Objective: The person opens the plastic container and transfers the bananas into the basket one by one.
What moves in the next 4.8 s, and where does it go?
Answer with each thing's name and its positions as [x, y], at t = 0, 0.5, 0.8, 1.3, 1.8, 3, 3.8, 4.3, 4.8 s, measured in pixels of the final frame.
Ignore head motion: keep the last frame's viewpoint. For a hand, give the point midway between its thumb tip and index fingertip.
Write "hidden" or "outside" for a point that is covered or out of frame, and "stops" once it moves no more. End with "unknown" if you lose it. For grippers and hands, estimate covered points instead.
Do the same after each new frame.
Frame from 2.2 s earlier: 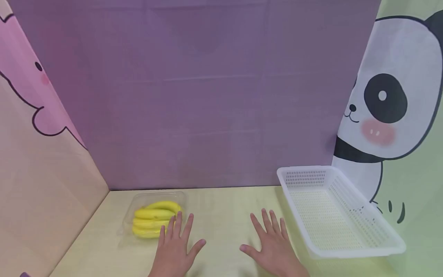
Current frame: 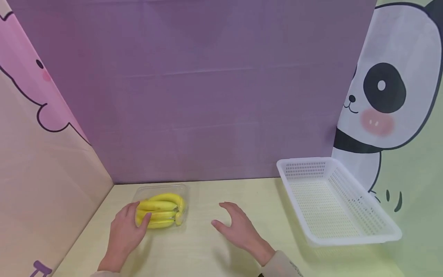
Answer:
clear plastic clamshell container: [158, 208] [158, 208] [158, 208] [159, 208] [161, 209] [172, 212] [180, 214] [182, 213] [188, 212]
bunch of yellow bananas: [160, 211] [160, 211] [160, 211] [161, 211] [162, 212] [173, 215] [180, 217] [183, 216] [188, 215]
left hand: [141, 206] [136, 207] [135, 208] [135, 210] [137, 212] [149, 215] [155, 217] [158, 216] [164, 214]

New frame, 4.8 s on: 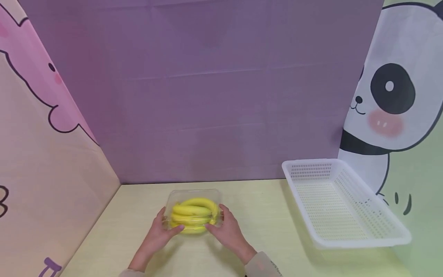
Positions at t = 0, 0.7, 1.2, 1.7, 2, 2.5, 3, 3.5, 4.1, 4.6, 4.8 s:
clear plastic clamshell container: [193, 212] [199, 212] [205, 211] [211, 211] [215, 210] [220, 211] [225, 212] [229, 213] [233, 215] [236, 216] [236, 218]
bunch of yellow bananas: [194, 215] [199, 215] [205, 214] [211, 214] [215, 214] [220, 215] [225, 216] [229, 217] [233, 218] [236, 220] [236, 221]
left hand: [169, 214] [176, 213] [180, 213] [186, 213] [191, 213] [195, 213] [200, 215] [204, 215] [208, 217] [210, 219] [211, 220]
right hand: [208, 212] [214, 211] [219, 210] [225, 210] [230, 210] [235, 211] [240, 212] [244, 213] [248, 215] [251, 216] [252, 217]

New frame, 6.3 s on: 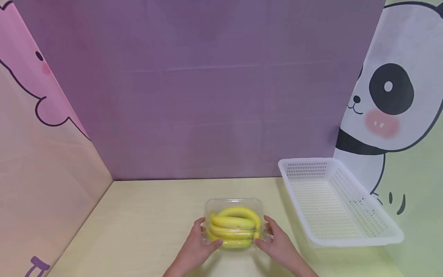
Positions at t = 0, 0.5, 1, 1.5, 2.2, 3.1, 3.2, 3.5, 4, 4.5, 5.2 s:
right hand: [252, 225] [252, 226] [247, 228] [243, 230] [244, 229] [244, 228] [244, 228] [245, 225] [244, 224] [244, 221] [245, 214]

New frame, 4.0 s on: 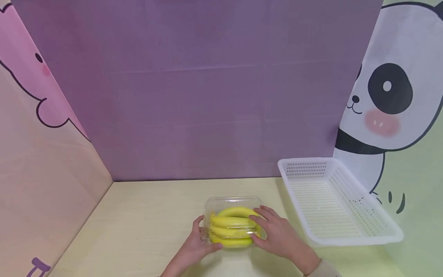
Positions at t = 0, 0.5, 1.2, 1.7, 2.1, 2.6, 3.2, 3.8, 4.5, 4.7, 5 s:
clear plastic clamshell container: [235, 223] [234, 223] [234, 223] [235, 222] [235, 222] [235, 222] [236, 220] [235, 218] [236, 216] stops
right hand: [245, 223] [244, 220] [245, 214] [245, 206] [246, 200] [248, 194] [250, 189] [254, 185] [258, 188] stops

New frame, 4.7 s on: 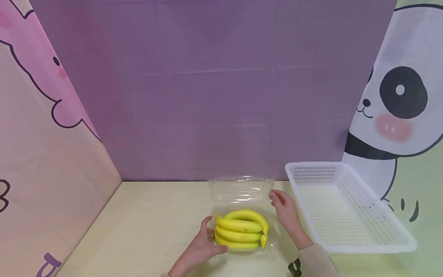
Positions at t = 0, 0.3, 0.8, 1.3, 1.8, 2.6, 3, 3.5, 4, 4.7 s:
right hand: [264, 191] [262, 192] [261, 196] [260, 197] [259, 200] [255, 200] [250, 202] [243, 207] [237, 214] [231, 223]

